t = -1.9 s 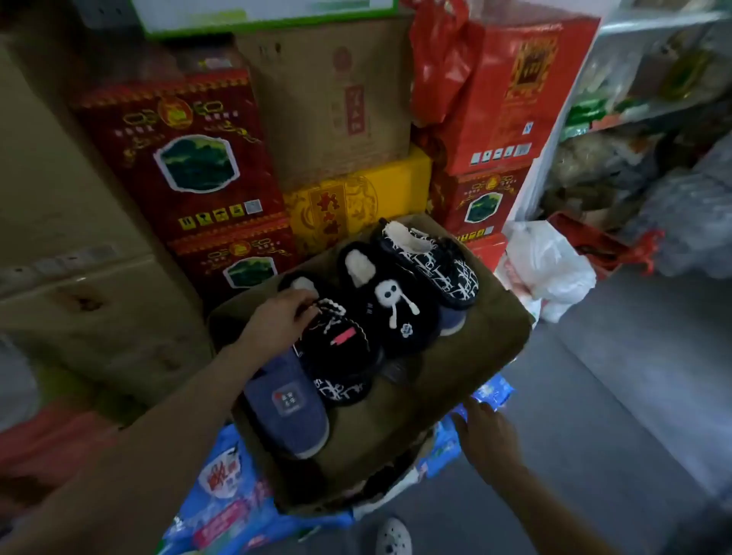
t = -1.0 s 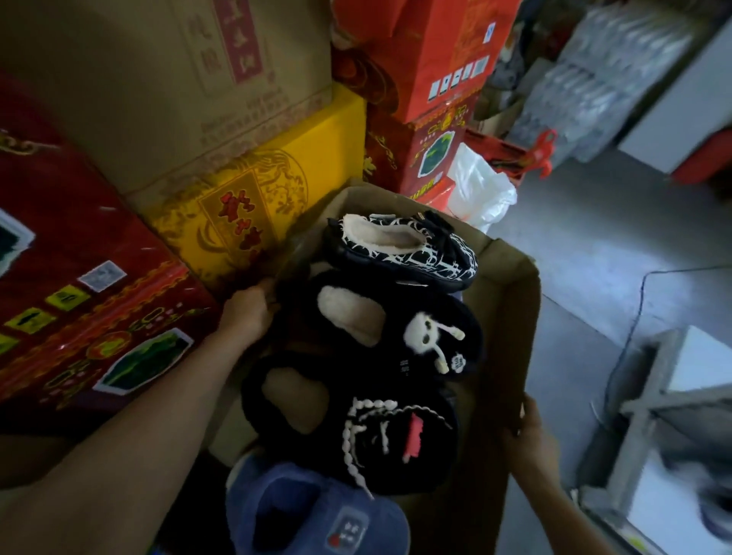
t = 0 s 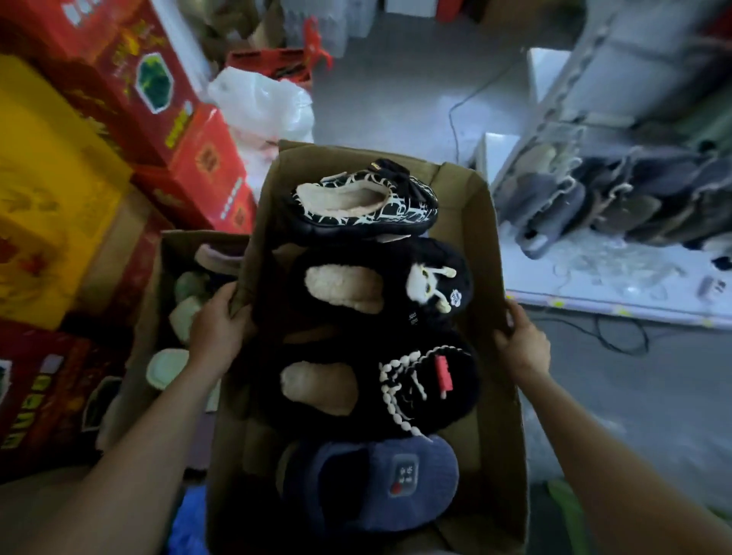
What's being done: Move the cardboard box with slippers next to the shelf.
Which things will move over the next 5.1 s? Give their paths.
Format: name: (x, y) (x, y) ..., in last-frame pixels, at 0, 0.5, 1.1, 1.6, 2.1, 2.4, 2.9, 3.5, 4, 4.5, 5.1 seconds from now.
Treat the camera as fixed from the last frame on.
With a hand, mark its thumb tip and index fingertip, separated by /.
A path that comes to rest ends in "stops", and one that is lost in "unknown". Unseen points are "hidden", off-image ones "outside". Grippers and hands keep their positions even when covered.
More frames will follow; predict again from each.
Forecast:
shallow cardboard box of plush slippers: (372, 349) (597, 370) outside outside outside outside outside outside outside outside outside
left hand: (255, 306)/(252, 289) (506, 284)/(496, 269) outside outside outside outside outside outside outside outside outside
right hand: (499, 335)/(505, 301) outside outside outside outside outside outside outside outside outside outside

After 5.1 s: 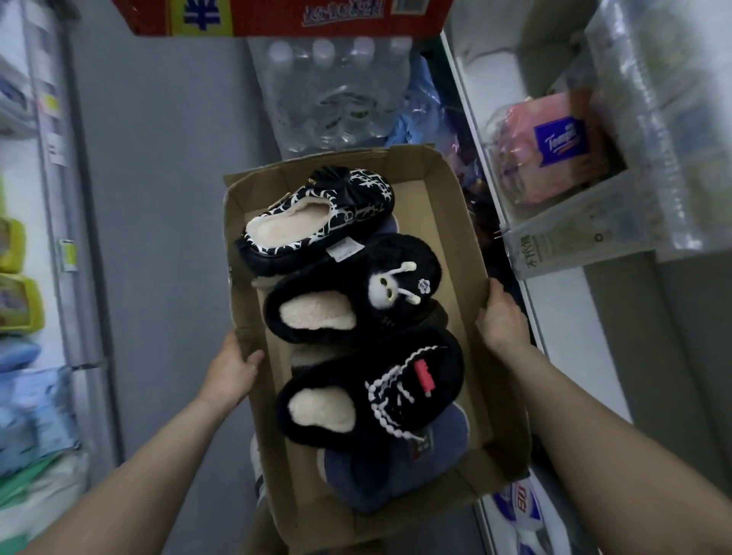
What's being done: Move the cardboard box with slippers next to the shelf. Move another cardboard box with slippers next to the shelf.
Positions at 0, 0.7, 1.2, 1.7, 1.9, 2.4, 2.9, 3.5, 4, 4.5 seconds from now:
shallow cardboard box of plush slippers: (368, 343) (410, 509) stops
left hand: (260, 350)/(241, 327) (354, 475)/(377, 439) outside unknown
right hand: (481, 313)/(490, 283) (571, 535)/(584, 471) outside unknown

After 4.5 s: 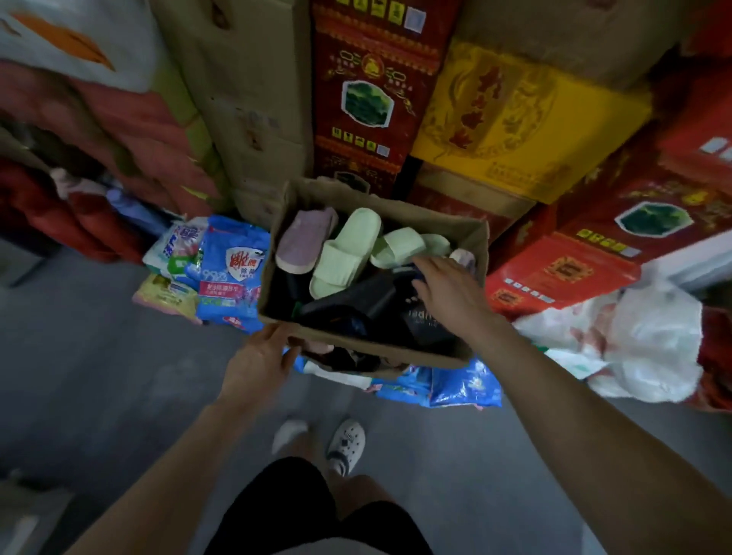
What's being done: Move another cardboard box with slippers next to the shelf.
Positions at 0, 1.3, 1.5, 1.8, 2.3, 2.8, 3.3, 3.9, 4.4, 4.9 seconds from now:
deep rectangular cardboard box of slippers: (375, 275) (373, 287) (374, 323) (353, 408) outside outside hidden hidden hidden hidden
left hand: (293, 354)/(294, 333) (353, 356)/(320, 353) (337, 400)/(297, 397) (323, 538)/(273, 553) outside unknown
right hand: (417, 283)/(417, 258) (404, 222)/(392, 209) (399, 250)/(383, 233) (355, 315)/(332, 305) outside outside unknown

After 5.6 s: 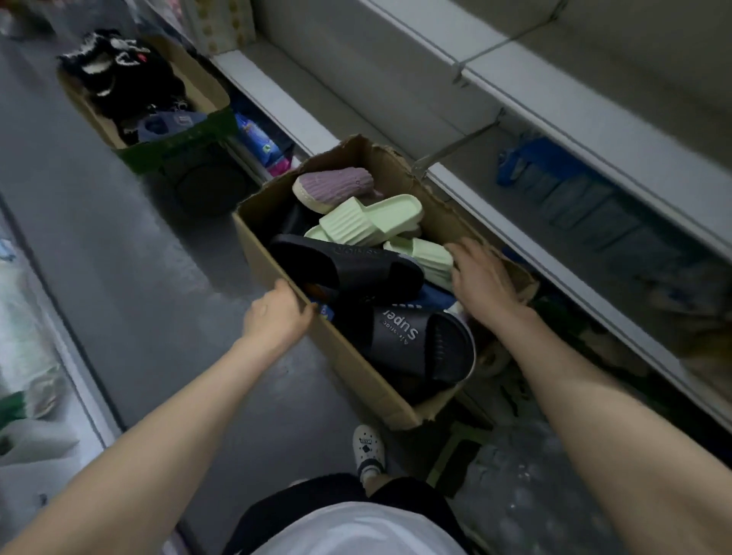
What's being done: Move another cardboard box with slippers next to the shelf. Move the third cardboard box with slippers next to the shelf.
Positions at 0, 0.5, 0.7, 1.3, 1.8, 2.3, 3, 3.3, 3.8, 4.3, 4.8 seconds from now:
deep rectangular cardboard box of slippers: (377, 275) (369, 260) stops
left hand: (313, 302)/(287, 297) (417, 413)/(427, 387) (503, 521)/(520, 493) outside outside outside outside outside outside outside outside
right hand: (456, 268)/(450, 245) (528, 488)/(543, 453) outside outside outside unknown

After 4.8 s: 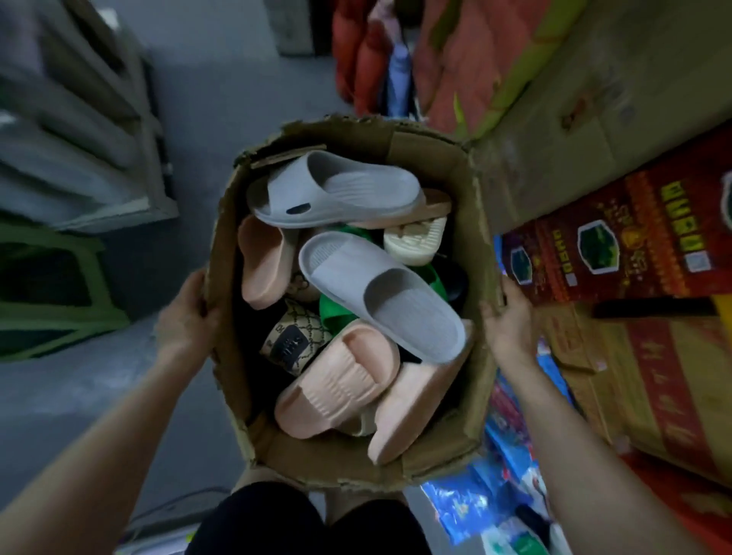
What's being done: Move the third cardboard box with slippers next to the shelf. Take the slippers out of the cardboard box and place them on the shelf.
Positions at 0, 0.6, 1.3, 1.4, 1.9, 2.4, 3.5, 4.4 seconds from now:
worn rounded cardboard box of slippers: (357, 300) (72, 370) outside outside outside outside stops
gray slide slipper: (334, 191) (334, 191) (334, 191) (334, 191) (334, 191) (334, 191) outside hidden
left hand: (220, 305)/(216, 273) outside outside outside outside outside unknown
right hand: (482, 305)/(493, 281) (123, 256)/(106, 205) outside outside outside outside unknown

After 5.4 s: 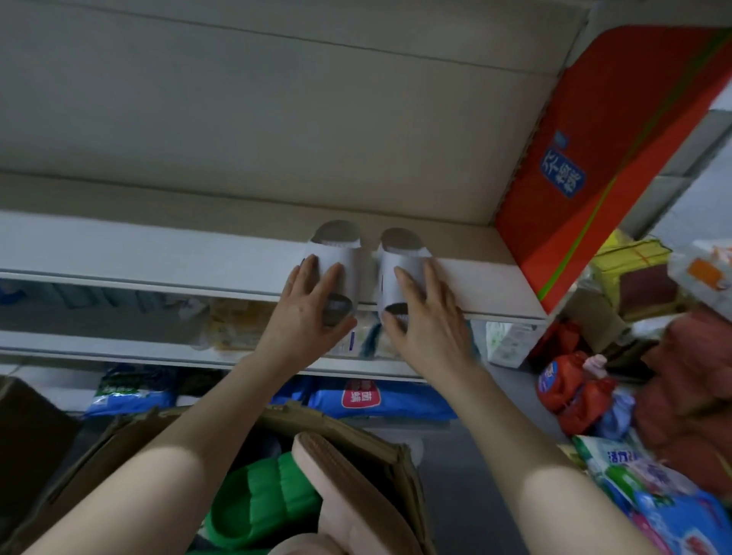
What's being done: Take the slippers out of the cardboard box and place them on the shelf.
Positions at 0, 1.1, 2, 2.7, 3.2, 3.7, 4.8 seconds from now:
gray slide slipper: (334, 269) (408, 259) stops
gray slide slipper: (403, 271) (472, 268) (409, 311) stops
pink ribbed slide slipper: (307, 546) (307, 546) outside outside outside outside (118, 524)
pink ribbed slide slipper: (355, 494) (355, 494) (354, 485) (301, 450) (278, 442) (271, 415) (279, 435)
left hand: (356, 321)/(337, 263) (399, 320)/(395, 278) (261, 554)/(287, 516) (158, 465)/(161, 409) (159, 483)/(175, 442) (164, 455)/(140, 389) (110, 448)/(137, 462)
right hand: (384, 312)/(402, 265) (466, 307)/(471, 277) outside/(386, 517) (327, 456)/(335, 436) (291, 436)/(290, 423) (313, 468)/(283, 436) (282, 501)/(312, 450)

